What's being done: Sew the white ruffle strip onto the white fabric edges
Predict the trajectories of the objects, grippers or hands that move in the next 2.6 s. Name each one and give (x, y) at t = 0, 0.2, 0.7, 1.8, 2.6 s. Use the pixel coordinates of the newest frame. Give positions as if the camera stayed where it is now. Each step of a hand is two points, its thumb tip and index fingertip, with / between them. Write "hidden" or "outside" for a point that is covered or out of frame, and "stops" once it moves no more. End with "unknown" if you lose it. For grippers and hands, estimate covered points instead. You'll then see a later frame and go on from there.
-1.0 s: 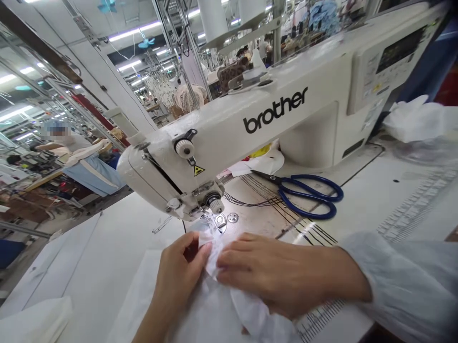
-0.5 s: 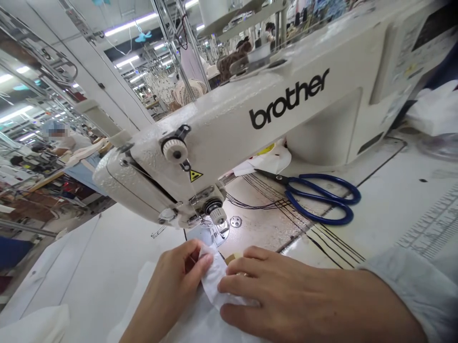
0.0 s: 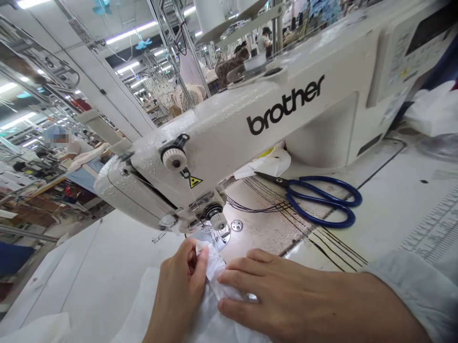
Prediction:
white fabric garment piece: (200, 326) (200, 324) (199, 327) (199, 308) (199, 312)
left hand: (205, 248)/(194, 268) (206, 248)/(195, 267) (203, 245)/(195, 263) (201, 227)/(199, 240) (202, 228)/(200, 237)
right hand: (252, 328)/(223, 308) (252, 327)/(216, 308) (250, 332)/(212, 304) (262, 340)/(220, 280) (267, 339)/(217, 279)

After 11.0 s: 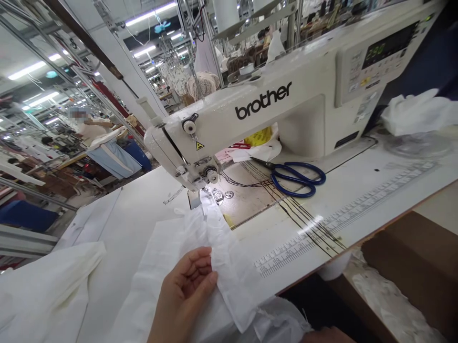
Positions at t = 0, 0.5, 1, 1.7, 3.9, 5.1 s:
white ruffle strip: (225, 262) (185, 304) (199, 288) (205, 254) hidden outside
white fabric garment piece: (161, 276) (138, 314) (146, 302) (208, 306) outside outside
left hand: (218, 269)/(212, 252) (173, 331)/(170, 302) (170, 301)/(172, 279) (203, 257)/(200, 259) outside/(201, 342) outside

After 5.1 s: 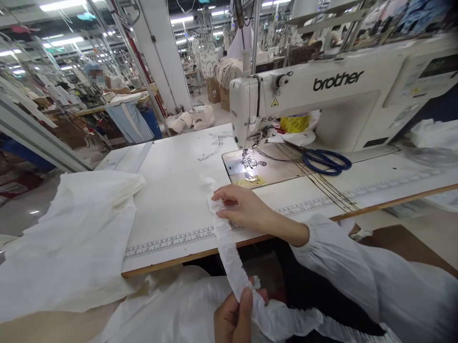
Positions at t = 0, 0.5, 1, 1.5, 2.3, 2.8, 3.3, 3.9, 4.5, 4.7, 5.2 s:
white ruffle strip: (242, 284) (245, 283) (238, 271) (230, 263) (238, 236) (249, 230) (255, 236) (275, 271) (255, 262) (252, 248) (248, 251)
left hand: (250, 287)/(255, 282) (238, 260)/(235, 252) (231, 262)/(234, 259) (220, 255)/(219, 247) (161, 147)/(168, 146) (178, 151)/(178, 148) unknown
right hand: (218, 213)/(212, 202) (219, 221)/(212, 212) (221, 215)/(214, 212) (211, 206)/(204, 208) (297, 299)/(308, 342) (334, 282)/(339, 323) (329, 269)/(344, 313) (331, 331)/(306, 290) (296, 281)/(286, 295) (293, 268)/(285, 287) (297, 268)/(289, 286)

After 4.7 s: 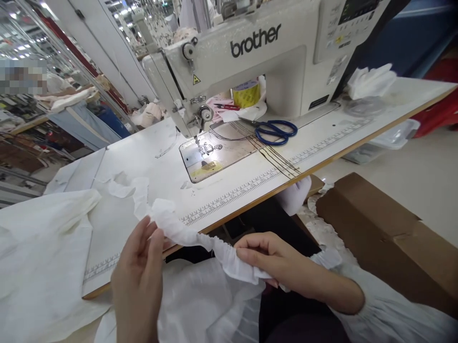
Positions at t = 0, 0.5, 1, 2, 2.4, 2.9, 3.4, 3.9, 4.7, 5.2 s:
white ruffle strip: (200, 240) (199, 243) (190, 255) (194, 249) (189, 262) (192, 261) (192, 255) (193, 254) (172, 256) (169, 254)
left hand: (159, 229)/(153, 224) (206, 245)/(210, 240) (164, 235)/(169, 244) (202, 265)/(217, 278) (177, 253)/(195, 248) (181, 249)/(197, 252) (181, 250)/(198, 266) (210, 265)/(212, 256) (144, 235)/(150, 244) (134, 224)/(140, 227)
right hand: (234, 250)/(235, 266) (238, 248)/(238, 263) (236, 261)/(233, 272) (206, 268)/(198, 271) (219, 272)/(207, 267) (221, 275)/(213, 273) (210, 285)/(214, 285) (212, 276)/(209, 263) (221, 293)/(216, 276) (219, 269)/(219, 274)

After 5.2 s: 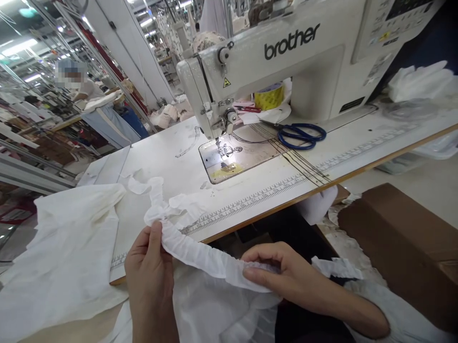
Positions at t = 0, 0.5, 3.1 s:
white ruffle strip: (193, 252) (195, 244) (187, 259)
blue-handled scissors: (295, 132) (295, 132) (313, 244)
left hand: (161, 219)/(165, 222) (159, 201)/(158, 204) (206, 288)/(202, 273)
right hand: (242, 273)/(241, 277) (243, 267)/(239, 276) (300, 250)/(285, 223)

